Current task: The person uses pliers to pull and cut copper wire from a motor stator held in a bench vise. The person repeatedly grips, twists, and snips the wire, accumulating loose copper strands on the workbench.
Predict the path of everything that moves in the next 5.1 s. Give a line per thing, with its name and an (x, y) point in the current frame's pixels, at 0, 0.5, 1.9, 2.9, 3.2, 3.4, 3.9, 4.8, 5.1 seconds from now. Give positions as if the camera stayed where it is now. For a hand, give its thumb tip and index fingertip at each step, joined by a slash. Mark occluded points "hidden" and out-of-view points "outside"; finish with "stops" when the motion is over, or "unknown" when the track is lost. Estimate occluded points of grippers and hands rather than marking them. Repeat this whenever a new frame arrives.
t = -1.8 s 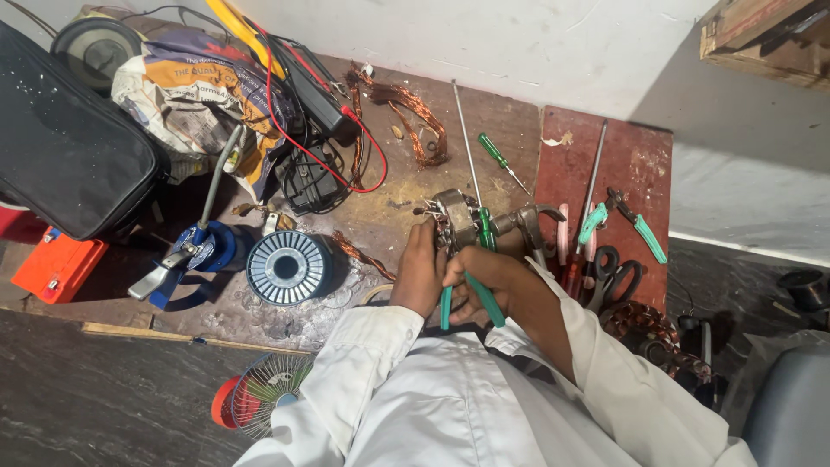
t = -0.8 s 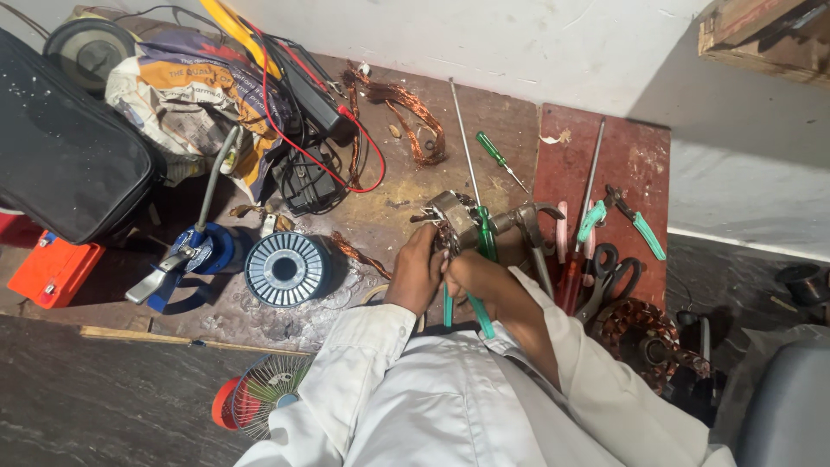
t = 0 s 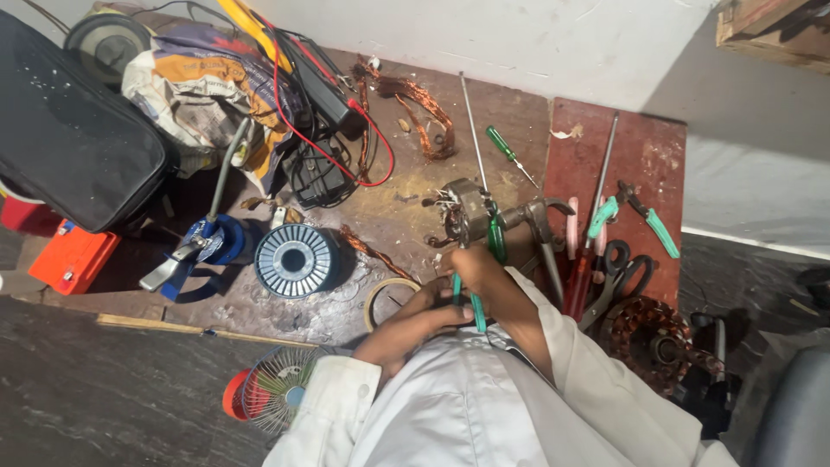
green-handled cutting pliers: (466, 285) (470, 274) (471, 251) (474, 240) (468, 218) (468, 208) (481, 208) (476, 220) (473, 196)
left hand: (464, 308)/(458, 282) (491, 313)/(487, 290) (488, 282)/(474, 252) (495, 278)/(483, 272) (497, 266)/(487, 263) (492, 253)/(489, 246) (508, 269)/(502, 252) (456, 237)/(463, 249) (450, 206)/(462, 222)
right hand: (441, 262)/(441, 266) (446, 252)/(448, 257) (450, 245)/(460, 251) (460, 229)/(470, 234) (457, 218)/(467, 226) (459, 209)/(466, 218) (471, 213)/(477, 220) (457, 220)/(467, 230) (459, 203)/(470, 213)

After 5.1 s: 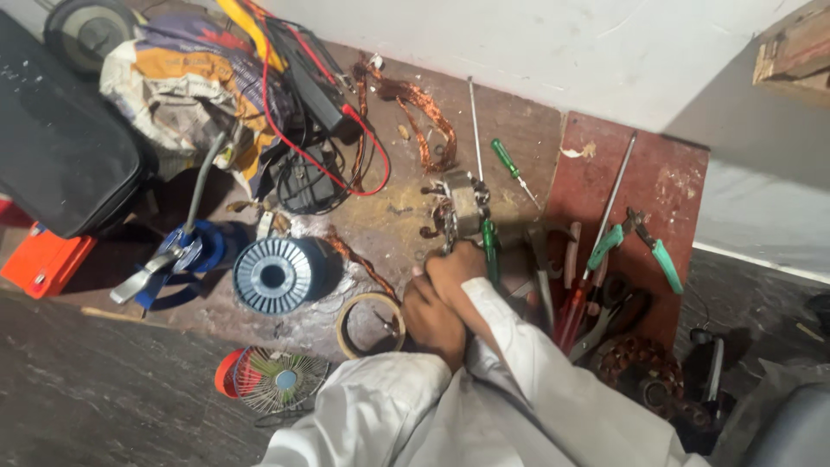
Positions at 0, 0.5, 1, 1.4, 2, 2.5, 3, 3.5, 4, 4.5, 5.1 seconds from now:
green-handled cutting pliers: (449, 248) (460, 229) (462, 211) (464, 203) (461, 195) (475, 201) (481, 219) (476, 227) (481, 226) (483, 218) (474, 217)
small steel motor stator with copper windings: (459, 204) (459, 204) (459, 204) (459, 204) (459, 204) (459, 204) (474, 172) stops
left hand: (416, 266)/(433, 277) (430, 244)/(447, 254) (431, 222)/(448, 229) (432, 214)/(451, 226) (433, 200)/(448, 213) (450, 205)/(458, 213) (452, 191)/(451, 179) (460, 176)/(454, 164) (460, 179)/(449, 165) (457, 176)/(452, 158) (463, 170)/(454, 155)
right hand: (434, 252)/(447, 260) (446, 233)/(453, 248) (448, 223)/(451, 227) (452, 215)/(452, 219) (452, 198)/(454, 203) (461, 207)/(465, 207) (460, 203)/(451, 208) (462, 222)/(457, 214) (464, 218)/(462, 219) (464, 208)/(460, 211) (465, 219)/(456, 208)

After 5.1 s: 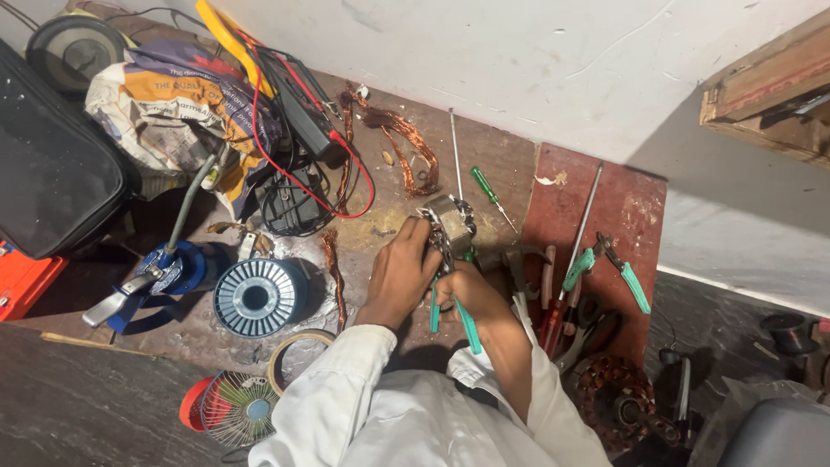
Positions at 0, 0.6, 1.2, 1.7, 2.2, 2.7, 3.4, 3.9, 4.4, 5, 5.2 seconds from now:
green-handled cutting pliers: (449, 292) (446, 297) (458, 298) (455, 301) (454, 301) (454, 298) (454, 296) (445, 302) (442, 311) (446, 318) (454, 324)
small steel motor stator with copper windings: (446, 224) (449, 225) (449, 224) (445, 224) (445, 225) (446, 225) (444, 219) (441, 223) (434, 232) (433, 231) (431, 237)
left hand: (435, 249)/(426, 233) (433, 249)/(420, 239) (430, 254)/(420, 245) (427, 252)/(418, 245) (426, 253)/(417, 244) (430, 255)/(419, 245) (426, 254)/(421, 242) (423, 254)/(415, 243) (417, 261)/(409, 252) (412, 245)/(404, 237) (409, 233)/(403, 233)
right hand: (439, 295)/(430, 281) (437, 288)/(437, 286) (443, 285)/(438, 289) (440, 286)/(431, 288) (440, 288)/(431, 290) (444, 289)/(444, 289) (437, 276)/(433, 285) (437, 291)/(436, 288) (426, 297)/(421, 296) (436, 310)/(423, 293) (436, 312)/(432, 297)

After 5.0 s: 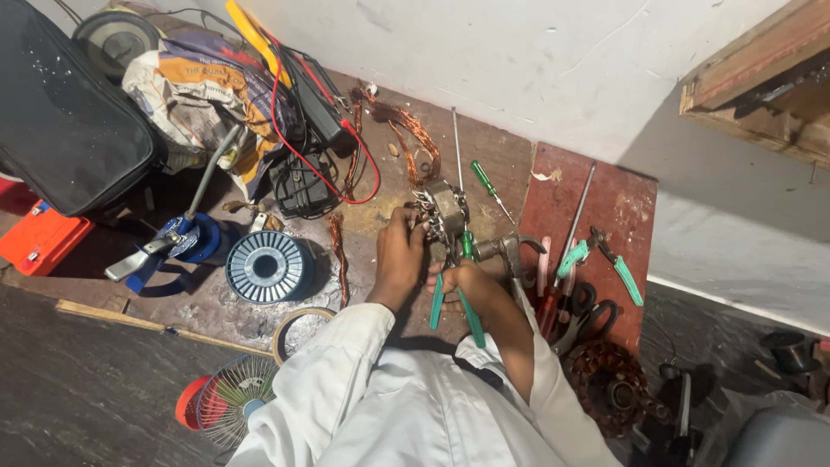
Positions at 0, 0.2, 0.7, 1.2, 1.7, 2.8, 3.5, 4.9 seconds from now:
green-handled cutting pliers: (453, 292) (459, 297) (463, 280) (466, 287) (459, 293) (451, 307) (452, 333) (466, 306)
small steel motor stator with copper windings: (442, 210) (440, 217) (434, 217) (452, 232) (428, 241) (427, 241) (436, 257) (446, 257)
left hand: (424, 218)/(416, 212) (422, 207)/(416, 208) (421, 207)/(413, 206) (437, 245)/(435, 232) (413, 266)/(407, 260) (416, 230)/(416, 229) (427, 250)/(421, 248) (430, 283)/(441, 228)
right hand: (443, 283)/(431, 270) (444, 284)/(439, 273) (467, 292)/(472, 271) (454, 305)/(466, 278) (447, 317)/(458, 270) (437, 322)/(447, 281) (442, 350)/(443, 312) (466, 318)/(448, 303)

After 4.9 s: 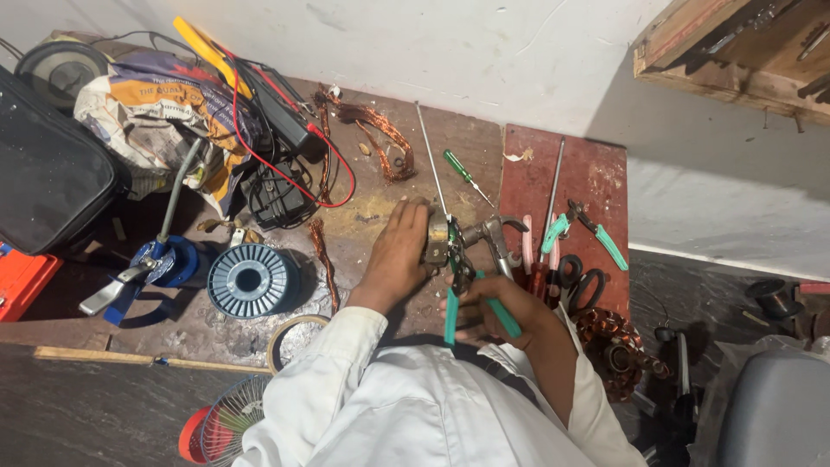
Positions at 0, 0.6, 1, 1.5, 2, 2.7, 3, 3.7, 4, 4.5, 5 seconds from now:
green-handled cutting pliers: (466, 285) (467, 296) (450, 294) (444, 289) (442, 293) (429, 263) (434, 265) (448, 290) (450, 294) (453, 289) (452, 286)
small steel motor stator with copper windings: (440, 237) (434, 234) (436, 236) (438, 228) (425, 214) (425, 214) (426, 203) (432, 223) (435, 226) (434, 217) (433, 213)
left hand: (426, 267)/(430, 210) (442, 272)/(419, 205) (424, 251)/(416, 207) (421, 233)/(414, 211) (426, 291)/(402, 273) (376, 233)/(371, 230) (411, 180)/(410, 183) (420, 233)/(416, 202) (413, 228)/(416, 208) (427, 231)/(419, 231) (421, 234)/(416, 234)
right hand: (468, 296)/(447, 285) (465, 308)/(448, 297) (450, 308)/(434, 288) (441, 305)/(430, 277) (431, 288)/(428, 273) (417, 254)/(415, 239) (420, 250)/(413, 239) (427, 278)/(427, 282) (433, 282)/(442, 276) (442, 278)/(445, 275) (443, 280)/(449, 283)

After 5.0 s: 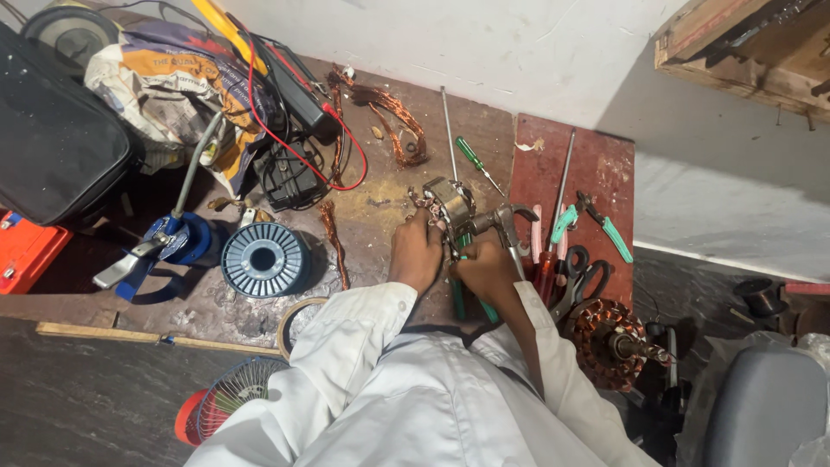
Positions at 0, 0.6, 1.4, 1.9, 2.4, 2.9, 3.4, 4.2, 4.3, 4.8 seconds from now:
green-handled cutting pliers: (464, 275) (466, 281) (450, 244) (449, 239) (447, 237) (449, 227) (445, 245) (449, 225) (449, 225) (452, 218)
left hand: (438, 223)/(432, 223) (439, 218)/(430, 220) (474, 298)/(444, 279) (474, 292)/(472, 271) (477, 289)/(463, 280) (483, 266)/(447, 232) (469, 290)/(452, 263) (460, 219)/(451, 230) (461, 218)/(449, 227) (441, 215)/(454, 226)
right hand: (456, 270)/(461, 273) (456, 271)/(453, 255) (439, 239)/(439, 230) (436, 239)/(435, 230) (428, 236)/(445, 240) (438, 225)/(447, 235) (433, 230)/(448, 235) (427, 235)/(442, 242) (428, 233)/(443, 244) (426, 222)/(442, 234)

